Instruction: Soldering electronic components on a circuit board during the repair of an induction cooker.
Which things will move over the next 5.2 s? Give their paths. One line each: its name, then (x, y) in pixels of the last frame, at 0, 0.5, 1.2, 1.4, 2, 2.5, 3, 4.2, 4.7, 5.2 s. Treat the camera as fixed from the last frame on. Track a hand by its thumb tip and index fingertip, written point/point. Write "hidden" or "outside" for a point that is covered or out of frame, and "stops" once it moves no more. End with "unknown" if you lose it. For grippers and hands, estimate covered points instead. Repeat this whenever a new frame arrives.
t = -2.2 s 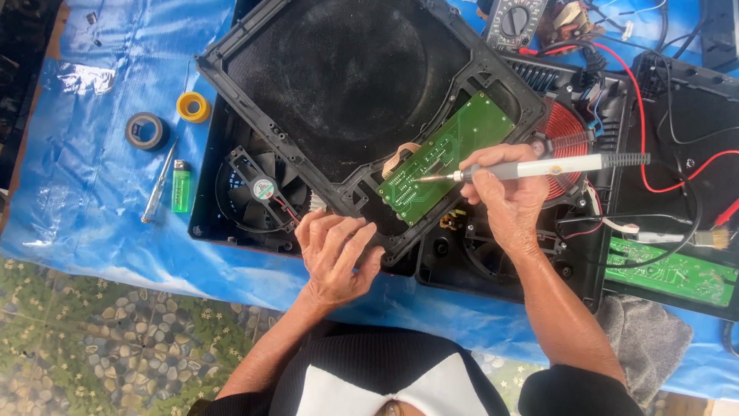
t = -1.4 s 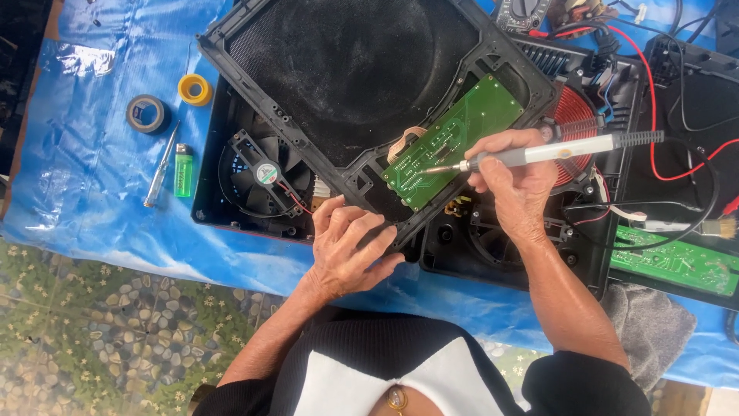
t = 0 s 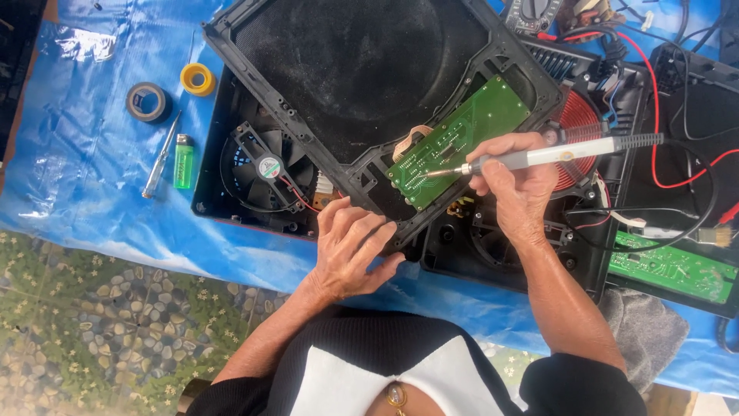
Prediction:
left hand: (403, 252)/(396, 227) (400, 255)/(385, 230) (383, 251)/(380, 229) (379, 252)/(379, 229) (373, 249)/(380, 229) stops
right hand: (487, 157)/(494, 152) (487, 156)/(493, 151) (485, 158)/(492, 153) (484, 157)/(491, 153) (483, 159)/(490, 154) (479, 161)/(486, 155) stops

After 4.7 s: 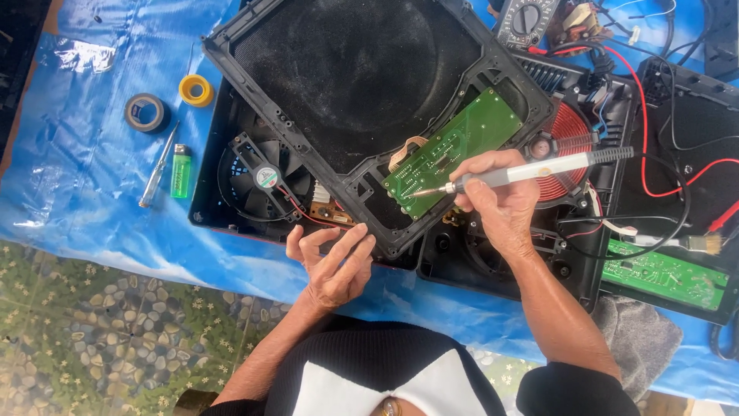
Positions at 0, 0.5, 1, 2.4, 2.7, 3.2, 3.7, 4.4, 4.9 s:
white and grey soldering iron: (522, 172) (523, 169) (547, 169) (466, 321) (455, 323) (450, 318) (449, 320) (453, 321) (457, 323)
right hand: (467, 176)/(475, 170) (470, 175)/(478, 168) (488, 168)/(499, 162) (424, 289)/(432, 288) (416, 283)/(421, 282) (413, 274)/(417, 274) (415, 277)/(419, 277) (417, 280)/(420, 279) (421, 282)/(422, 284)

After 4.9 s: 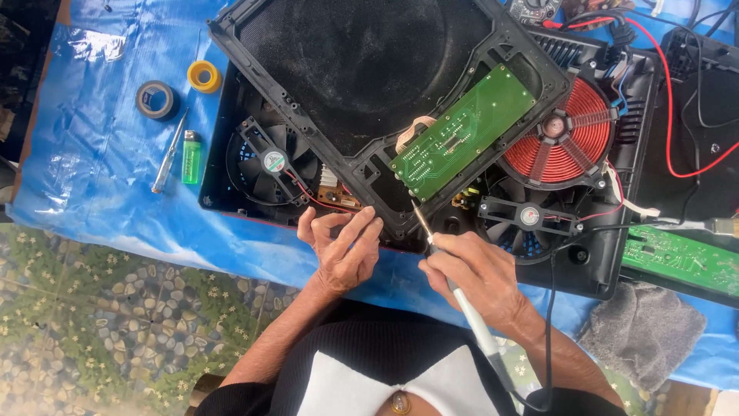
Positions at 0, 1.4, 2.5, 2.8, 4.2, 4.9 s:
white and grey soldering iron: (464, 303) (536, 206) (537, 210) (538, 212) (548, 206) (562, 197)
right hand: (427, 262)/(428, 264) (471, 198)/(486, 186) (475, 197)/(489, 185) (477, 199)/(492, 187) (489, 189)/(502, 179) (509, 177)/(517, 167)

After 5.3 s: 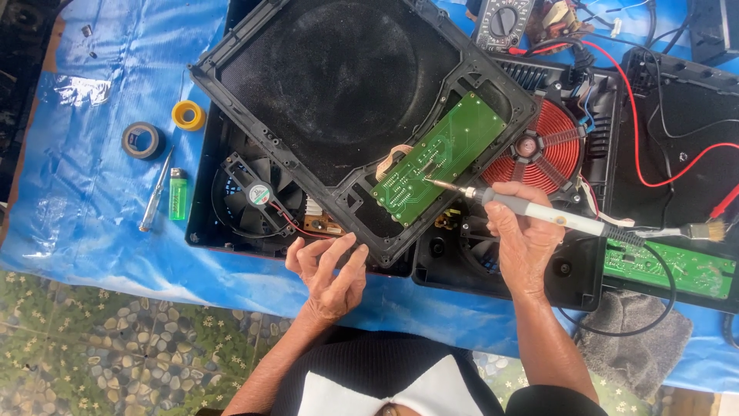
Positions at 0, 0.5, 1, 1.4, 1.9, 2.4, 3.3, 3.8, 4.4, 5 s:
right hand: (490, 196)/(499, 185) (487, 198)/(497, 186) (486, 200)/(494, 187) (488, 197)/(497, 186) (490, 197)/(500, 186) (489, 197)/(497, 186) (491, 198)/(499, 185) (490, 196)/(500, 185) (499, 191)/(508, 180) (503, 192)/(513, 181)

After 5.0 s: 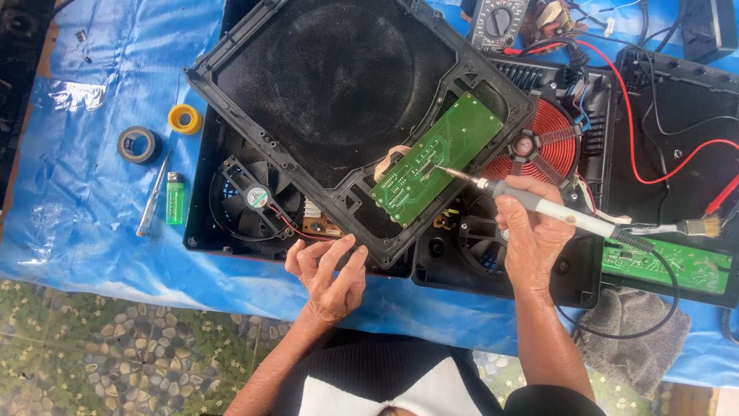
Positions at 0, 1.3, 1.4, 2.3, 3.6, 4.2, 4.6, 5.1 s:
white and grey soldering iron: (551, 209) (553, 207) (553, 206) (591, 205) (524, 60) (533, 96) (550, 130) (522, 158)
black cooker top cover with green circuit board: (358, 95) (358, 95) (358, 95) (358, 95) (362, 100) (370, 116) (382, 102) (378, 95)
left hand: (355, 267)/(369, 255) (357, 266)/(369, 253) (359, 267)/(369, 254) (363, 269)/(368, 252) (267, 161)/(279, 132) (255, 159)/(257, 127) (259, 102)/(268, 71) (257, 68)/(260, 48)
right hand: (501, 190)/(510, 178) (504, 187)/(513, 176) (505, 186)/(514, 175) (549, 178)/(554, 167) (517, 90)/(506, 80) (518, 122)/(515, 105) (522, 162)/(520, 144) (500, 185)/(500, 165)

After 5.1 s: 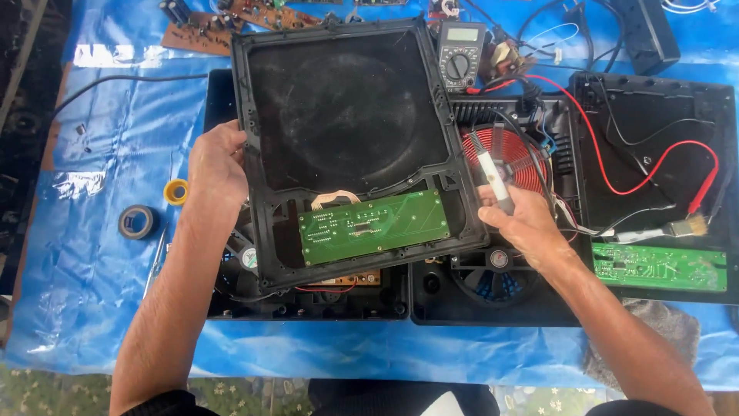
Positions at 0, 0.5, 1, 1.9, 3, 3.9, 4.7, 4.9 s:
white and grey soldering iron: (497, 186) (486, 186) (489, 177) (505, 173) (547, 191) (510, 195) (506, 208) (496, 216)
left hand: (241, 140)/(243, 121) (239, 134)/(235, 116) (247, 136)/(230, 129) (256, 144)/(253, 129) (251, 134)/(235, 117) (451, 326)/(447, 319) (449, 320)/(443, 314) (443, 319)/(439, 315)
right hand: (481, 214)/(478, 194) (468, 214)/(472, 206) (476, 207)/(478, 194) (487, 197)/(485, 185) (509, 186)/(500, 174) (473, 184)/(465, 174) (465, 191)/(460, 186) (453, 197)/(453, 192)

